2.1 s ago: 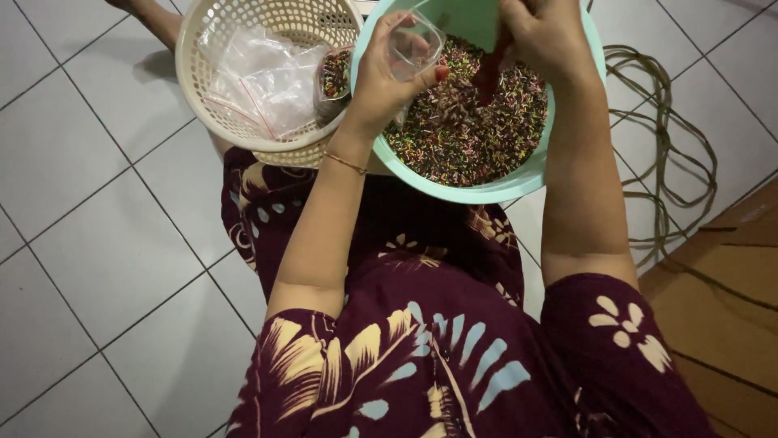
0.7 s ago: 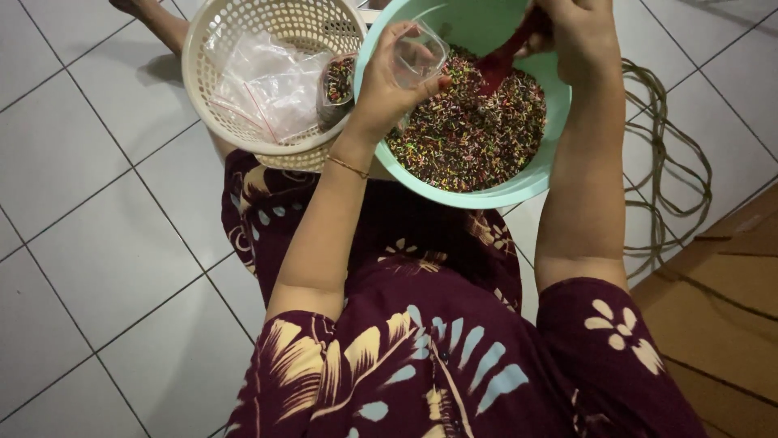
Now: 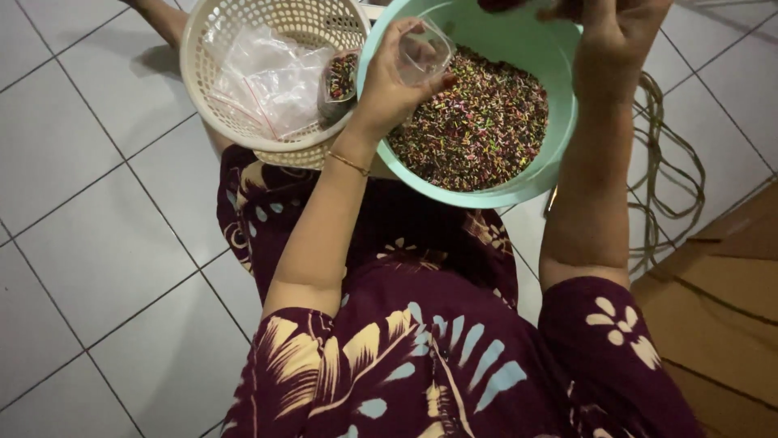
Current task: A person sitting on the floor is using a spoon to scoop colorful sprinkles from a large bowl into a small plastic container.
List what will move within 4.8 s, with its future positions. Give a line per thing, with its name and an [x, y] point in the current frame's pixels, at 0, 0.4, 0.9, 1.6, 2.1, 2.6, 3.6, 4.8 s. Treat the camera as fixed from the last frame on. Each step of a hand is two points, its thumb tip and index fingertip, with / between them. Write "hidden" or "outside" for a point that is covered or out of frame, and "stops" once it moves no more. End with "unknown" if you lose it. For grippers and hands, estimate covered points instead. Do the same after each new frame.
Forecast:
dark red plastic spoon: [517, 4] [552, 107] [543, 108] [534, 22] [483, 108] [548, 112] [525, 82] [549, 19]
small clear plastic container: [422, 52] [420, 58] [420, 60] [434, 67] [427, 51] [426, 49] [422, 46] [440, 53]
left hand: [454, 78]/[428, 26] [453, 80]/[429, 34] [453, 85]/[429, 37] [463, 97]/[446, 43] [462, 76]/[436, 28] [465, 75]/[437, 28] [455, 71]/[432, 20] [469, 83]/[450, 29]
right hand: outside [574, 78]/[561, 91] [571, 81]/[555, 94] [578, 17]/[562, 23] [504, 131]/[495, 123] [557, 107]/[549, 111] [534, 101]/[529, 92] [603, 14]/[575, 22]

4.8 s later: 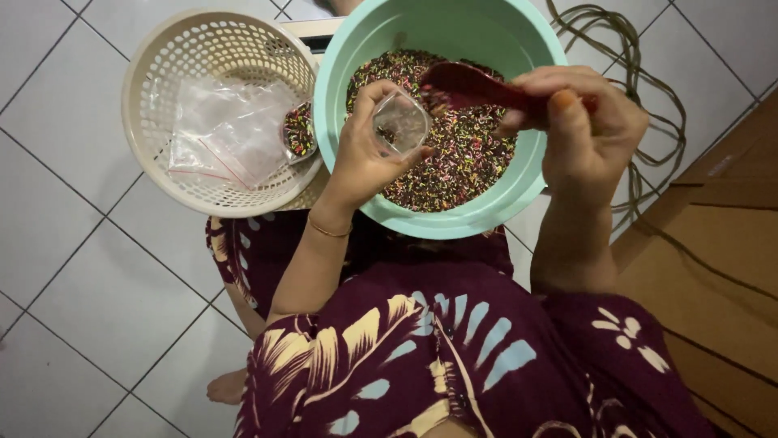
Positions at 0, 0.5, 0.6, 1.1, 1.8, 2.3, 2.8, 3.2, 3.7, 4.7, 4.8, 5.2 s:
dark red plastic spoon: [504, 95] [526, 132] [513, 137] [522, 122] [527, 111] [517, 114] [517, 103] [511, 115] [521, 100] [506, 107] [511, 105] [505, 94]
right hand: [559, 93]/[531, 94] [534, 118]/[528, 128] [519, 122]/[511, 131] [558, 99]/[540, 107] [536, 102]/[529, 113] [533, 100]/[520, 106] [529, 98]/[521, 102] [528, 105]/[516, 107] [568, 85]/[544, 89] [530, 95]/[515, 99] [541, 89]/[525, 94] [561, 87]/[534, 84]

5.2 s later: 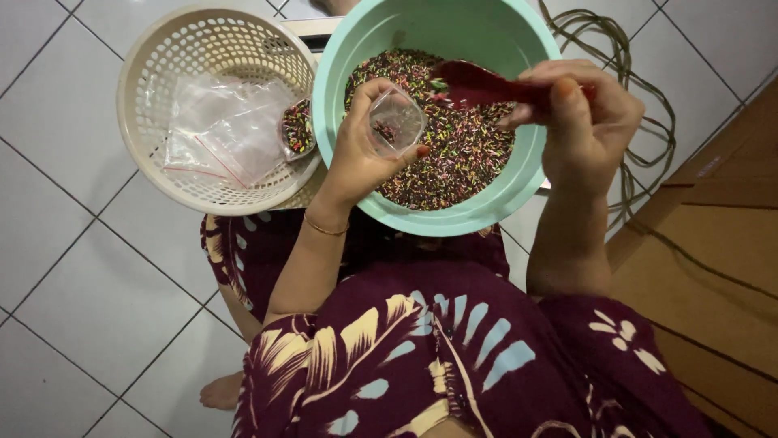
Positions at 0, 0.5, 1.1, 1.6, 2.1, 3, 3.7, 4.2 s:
dark red plastic spoon: [504, 91] [471, 115] [507, 106] [508, 86] [492, 103] [513, 91] [478, 103] [497, 113]
right hand: [559, 84]/[533, 82] [489, 107]/[479, 109] [546, 87]/[524, 93] [541, 88]/[524, 86] [499, 105]/[493, 105] [566, 82]/[542, 84] [487, 100]/[481, 100] [526, 97]/[514, 101]

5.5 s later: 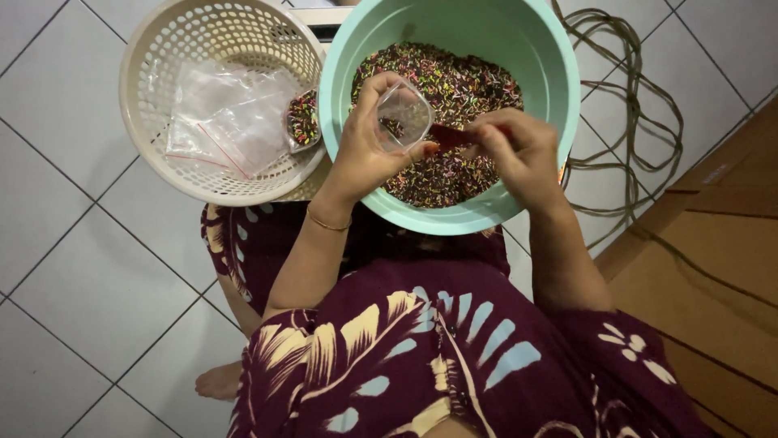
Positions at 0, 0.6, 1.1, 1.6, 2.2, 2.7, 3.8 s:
dark red plastic spoon: [463, 137] [502, 89] [510, 98] [468, 91] [515, 102] [514, 81] [520, 93]
right hand: [480, 127]/[469, 130] [557, 100]/[534, 91] [517, 95]/[510, 98] [481, 96]/[472, 90] [549, 85]/[533, 93] [559, 92]/[537, 88] [575, 87]/[548, 86]

